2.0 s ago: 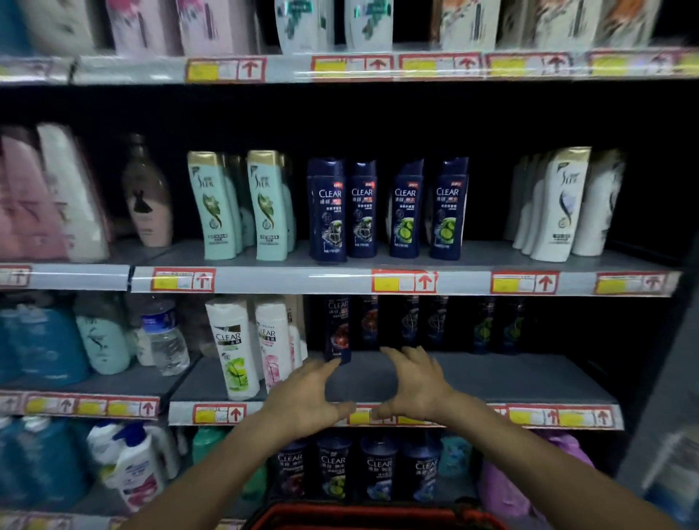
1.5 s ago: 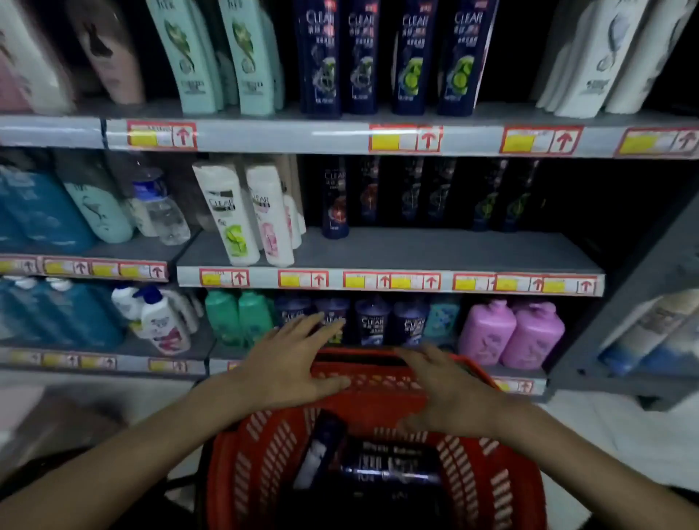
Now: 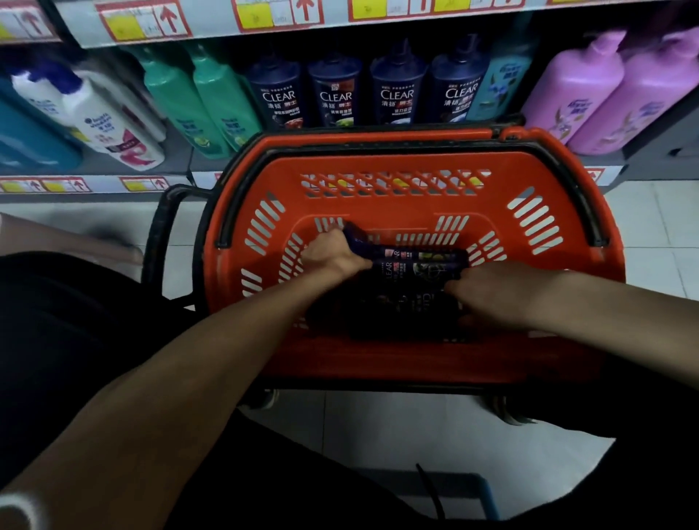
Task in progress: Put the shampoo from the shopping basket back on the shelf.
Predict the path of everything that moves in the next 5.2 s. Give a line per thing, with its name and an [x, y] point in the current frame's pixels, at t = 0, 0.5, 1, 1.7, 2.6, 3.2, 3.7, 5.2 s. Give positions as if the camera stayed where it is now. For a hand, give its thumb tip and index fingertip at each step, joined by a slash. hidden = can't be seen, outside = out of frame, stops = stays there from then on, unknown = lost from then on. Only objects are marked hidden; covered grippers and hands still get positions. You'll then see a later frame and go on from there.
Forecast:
dark blue CLEAR shampoo bottle with red fruit label: [356, 243] [351, 203] [368, 110] [336, 82] outside outside outside outside
left hand: [375, 263]/[343, 243] [354, 188]/[338, 157] [362, 12]/[393, 47] outside/[371, 29] outside outside outside [428, 25]/outside
right hand: [459, 322]/[454, 298] [423, 259]/[420, 226] [356, 192]/[370, 142] [338, 110]/[360, 132] [394, 106]/[401, 42] outside outside [438, 80]/outside

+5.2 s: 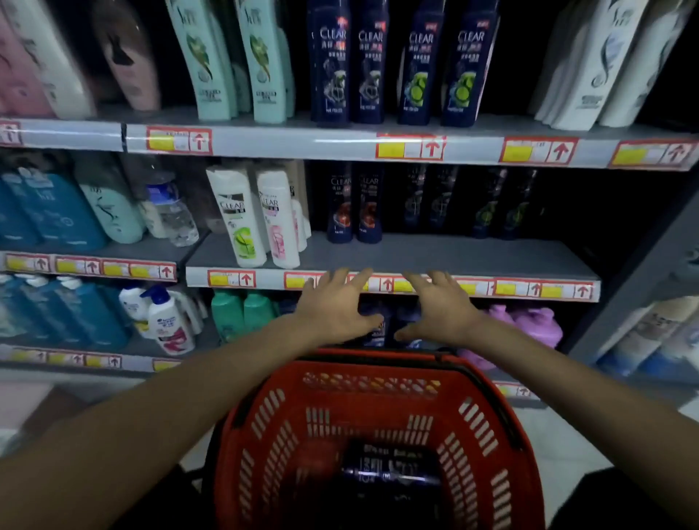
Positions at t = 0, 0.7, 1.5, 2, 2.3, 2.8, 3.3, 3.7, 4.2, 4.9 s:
dark blue CLEAR shampoo bottle with red fruit label: hidden hidden [372, 505] [345, 510] [355, 505] [383, 428] [374, 342] [370, 331] [339, 292] [361, 291]
left hand: [384, 315]/[369, 263] [347, 477]/[355, 426] [327, 476]/[326, 465] [327, 472]/[326, 457] [324, 466]/[322, 451] [337, 436]/[338, 418] [356, 328]/[387, 355] [371, 337]/[374, 344] [346, 302]/[338, 308] [353, 295]/[364, 299]
right hand: [391, 337]/[408, 269] [438, 518]/[417, 497] [410, 504]/[399, 491] outside/[354, 514] [370, 521]/[365, 506] [378, 414]/[393, 397] [386, 322]/[376, 316] [386, 326]/[375, 319] [376, 343]/[366, 313] [342, 343]/[354, 323]

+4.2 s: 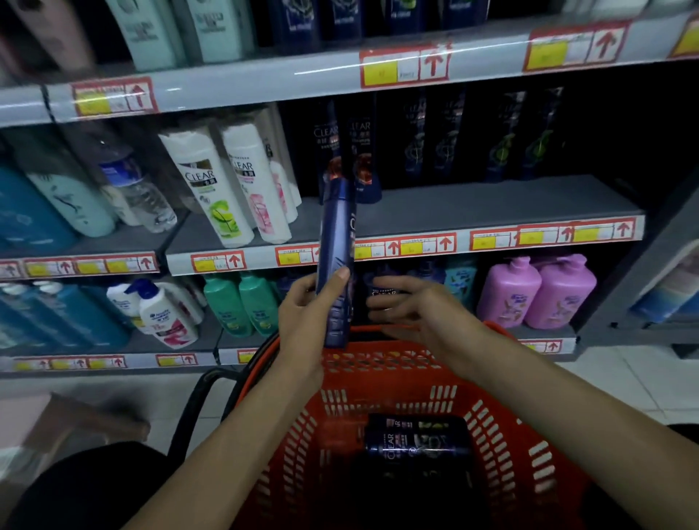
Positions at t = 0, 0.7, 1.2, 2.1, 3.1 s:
dark blue CLEAR shampoo bottle with red fruit label: [336, 262] [361, 258] [365, 214] [334, 166] [331, 171]
left hand: [345, 273]/[338, 280] [352, 264]/[367, 267] [356, 264]/[362, 239] [329, 223]/[318, 181] [339, 256]/[323, 212]
right hand: [387, 316]/[371, 283] [346, 323]/[358, 296] [351, 284]/[364, 264] [325, 211]/[338, 188] [347, 240]/[361, 195]

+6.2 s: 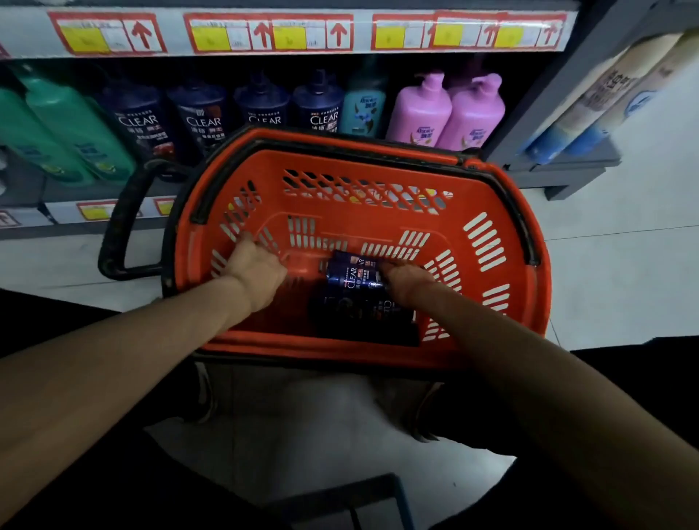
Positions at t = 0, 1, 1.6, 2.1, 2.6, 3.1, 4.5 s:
dark blue CLEAR shampoo bottle with silver graphic: [366, 278] [365, 188] [362, 103] [361, 123] [382, 135] [340, 70] outside
left hand: [271, 291]/[267, 279] [328, 184]/[309, 177] [354, 45]/[365, 62] [410, 61]/[335, 77] [374, 72]/[347, 84] [357, 42]/[322, 30] outside
right hand: [391, 288]/[382, 267] [401, 224]/[402, 201] [374, 147]/[367, 118] [339, 195]/[358, 131] [357, 172]/[350, 142] [297, 128]/[338, 64] outside

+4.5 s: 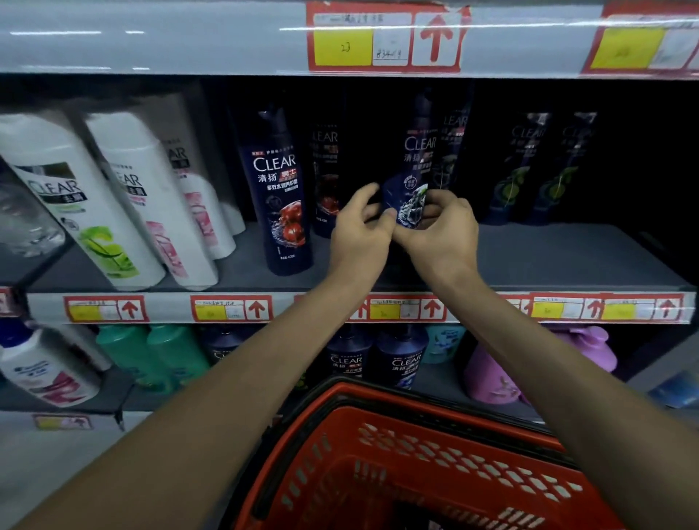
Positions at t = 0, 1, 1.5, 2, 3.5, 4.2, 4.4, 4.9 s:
left hand: [390, 211]/[375, 185] [392, 240]/[372, 210] [411, 304]/[392, 237] outside/[422, 424] outside outside outside/[457, 520] [480, 529]/[483, 523]
right hand: [383, 214]/[417, 196] [399, 238]/[424, 216] [445, 317]/[471, 232] outside/[500, 477] outside outside outside/[464, 523] outside/[483, 511]

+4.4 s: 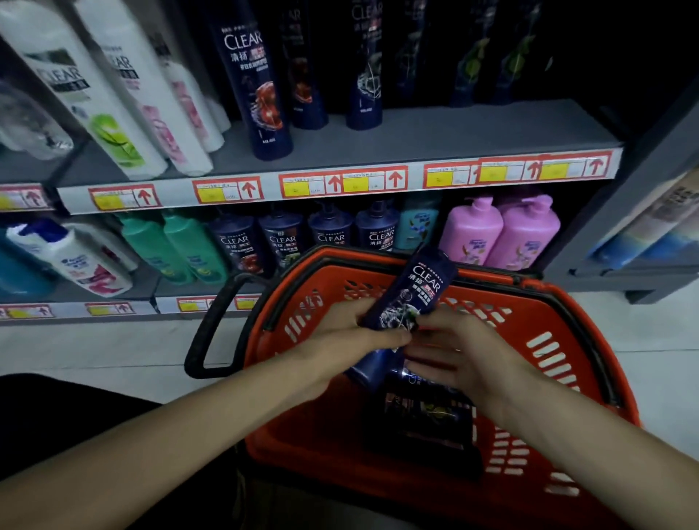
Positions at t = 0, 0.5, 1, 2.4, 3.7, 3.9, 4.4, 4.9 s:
dark blue CLEAR shampoo bottle with silver graphic: [402, 317] [446, 329] [472, 312] [426, 76] [418, 51] stops
left hand: [406, 341]/[405, 315] [415, 308]/[421, 313] [417, 280]/[432, 278] [417, 154]/[424, 124] [399, 135]/[391, 84] [402, 139]/[390, 92] [425, 214]/[408, 137] [412, 381]/[409, 314]
right hand: [416, 322]/[408, 315] [409, 313]/[422, 307] [448, 294]/[448, 288] [411, 140]/[429, 116] [415, 104]/[452, 74] [432, 128]/[466, 84] [442, 235]/[478, 139] [451, 416]/[453, 355]

